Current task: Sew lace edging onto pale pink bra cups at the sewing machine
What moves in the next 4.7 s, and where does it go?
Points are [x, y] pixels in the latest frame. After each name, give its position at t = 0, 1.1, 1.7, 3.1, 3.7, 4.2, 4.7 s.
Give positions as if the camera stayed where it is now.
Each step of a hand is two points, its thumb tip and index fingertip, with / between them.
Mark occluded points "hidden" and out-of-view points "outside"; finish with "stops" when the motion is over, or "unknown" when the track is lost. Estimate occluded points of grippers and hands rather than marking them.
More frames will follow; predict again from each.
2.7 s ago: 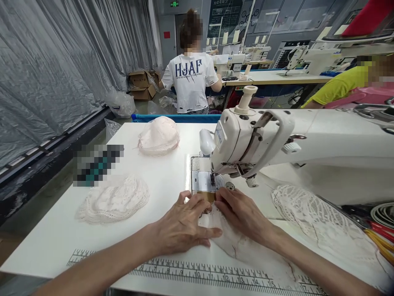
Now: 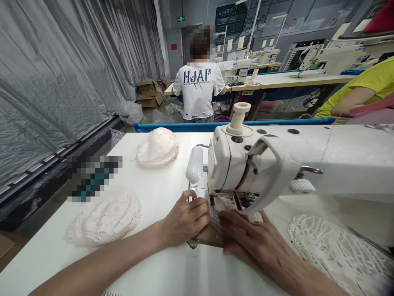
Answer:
pale pink lace and mesh bra cup: [217, 215] [223, 206] [224, 270] hidden hidden hidden hidden
left hand: [206, 213]/[210, 218] [194, 204]/[208, 199] [217, 288]/[222, 239] unknown
right hand: [225, 242]/[219, 224] [225, 233]/[220, 211] outside unknown

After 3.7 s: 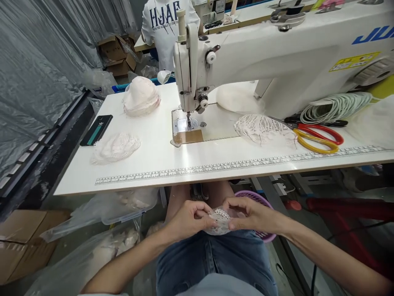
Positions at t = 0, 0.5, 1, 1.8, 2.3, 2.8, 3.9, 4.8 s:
pale pink lace and mesh bra cup: [218, 222] [212, 226] [209, 230] [209, 227] [205, 222] [208, 223] [200, 211] [181, 150]
left hand: [222, 225]/[216, 222] [216, 222]/[213, 224] [214, 225]/[210, 227] [209, 223]/[211, 225] [206, 217]/[205, 219] [210, 217]/[208, 222] [196, 199]/[196, 204] [190, 129]/[189, 131]
right hand: [226, 224]/[227, 220] [216, 221]/[214, 213] [216, 223]/[220, 225] [211, 217]/[209, 213] [206, 220]/[211, 222] [215, 227]/[221, 229] [201, 205]/[213, 213] [201, 135]/[193, 138]

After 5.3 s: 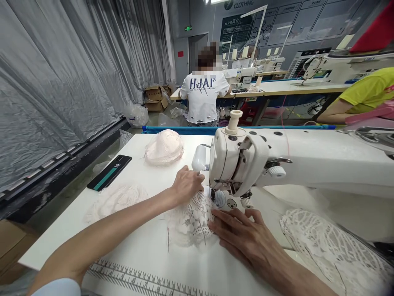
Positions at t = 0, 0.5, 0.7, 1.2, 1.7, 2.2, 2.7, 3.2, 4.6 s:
pale pink lace and mesh bra cup: [194, 220] [200, 226] [199, 217] [202, 208] [201, 191] [200, 190] [197, 183] [192, 234] hidden
left hand: [206, 187]/[198, 191] [207, 208]/[211, 206] [207, 210]/[207, 201] [206, 208]/[205, 199] [215, 215]/[213, 216] [209, 214]/[211, 217] [210, 200]/[208, 202] [208, 217]/[202, 213] unknown
right hand: [225, 231]/[210, 225] [222, 239]/[208, 227] [218, 242]/[209, 217] [216, 243]/[210, 216] [219, 243]/[213, 226] [220, 247]/[214, 228] [215, 249]/[211, 218] [217, 245]/[213, 213] unknown

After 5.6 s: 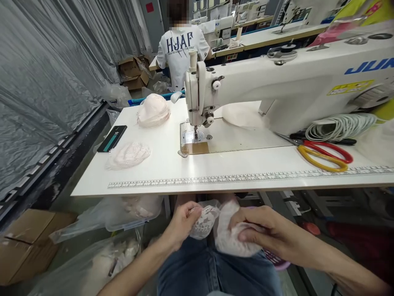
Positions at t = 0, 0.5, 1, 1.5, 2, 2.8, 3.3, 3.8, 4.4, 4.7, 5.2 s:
pale pink lace and mesh bra cup: [204, 221] [211, 219] [208, 219] [207, 223] [210, 228] [198, 233] [199, 233] [198, 236] [200, 233] [203, 236] [197, 233]
left hand: [205, 207]/[203, 214] [218, 220]/[221, 210] [218, 223]/[219, 215] [209, 217]/[214, 219] [207, 229]/[210, 231] [199, 239]/[198, 234] [200, 234]/[196, 236] [200, 239]/[201, 238] [198, 238]/[197, 237] [200, 242]/[201, 239] [188, 235]/[187, 236]
right hand: [234, 228]/[231, 233] [211, 212]/[216, 217] [212, 205]/[213, 214] [213, 207]/[213, 213] [217, 241]/[202, 211] [206, 235]/[214, 236] [207, 238]/[209, 238] [209, 230]/[211, 239] [208, 235]/[211, 238] [212, 235]/[213, 239] [220, 233]/[215, 226]

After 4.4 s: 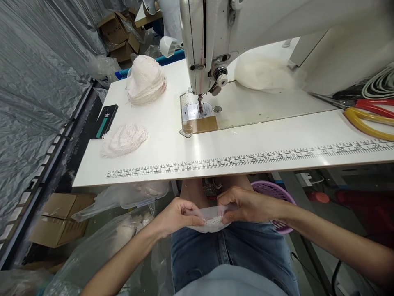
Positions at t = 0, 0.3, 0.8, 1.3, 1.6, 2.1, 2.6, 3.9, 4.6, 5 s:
pale pink lace and mesh bra cup: [211, 220] [214, 223] [207, 219] [211, 222] [208, 222] [212, 224] [211, 227] [217, 226] [214, 234] [211, 231]
left hand: [208, 225]/[207, 222] [211, 229]/[212, 224] [197, 222]/[196, 221] [196, 228]/[194, 229] [194, 226]/[192, 225] [195, 233]/[192, 234] [197, 239]/[194, 244] [200, 235]/[204, 232] [204, 239]/[208, 234] [209, 235]/[212, 230]
right hand: [220, 223]/[223, 224] [225, 223]/[225, 225] [234, 220]/[228, 211] [232, 218]/[226, 217] [234, 230]/[222, 219] [232, 226]/[231, 226] [230, 224]/[239, 221] [236, 216]/[234, 221] [229, 233]/[225, 237] [221, 236]/[222, 238]

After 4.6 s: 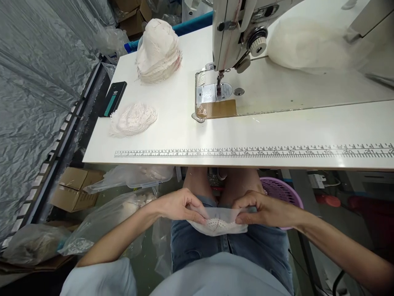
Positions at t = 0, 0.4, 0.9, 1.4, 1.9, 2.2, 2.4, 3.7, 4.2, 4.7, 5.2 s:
pale pink lace and mesh bra cup: [218, 222] [215, 219] [217, 216] [218, 218] [220, 216] [223, 215] [221, 215] [224, 211] [222, 212] [205, 204] [218, 201]
left hand: [208, 225]/[212, 221] [213, 222]/[215, 218] [209, 222]/[212, 217] [208, 224]/[215, 217] [216, 224]/[215, 218] [221, 221]/[219, 219] [221, 220]/[216, 218] [219, 214]/[218, 209] [218, 211]/[218, 214] [218, 199]/[209, 201] [208, 197]/[206, 177]
right hand: [235, 224]/[230, 226] [226, 225]/[226, 227] [229, 221]/[228, 223] [230, 226]/[228, 228] [231, 226]/[230, 228] [230, 224]/[227, 223] [228, 220]/[229, 223] [229, 214]/[233, 220] [230, 215]/[235, 219] [221, 209]/[218, 187] [221, 194]/[218, 197]

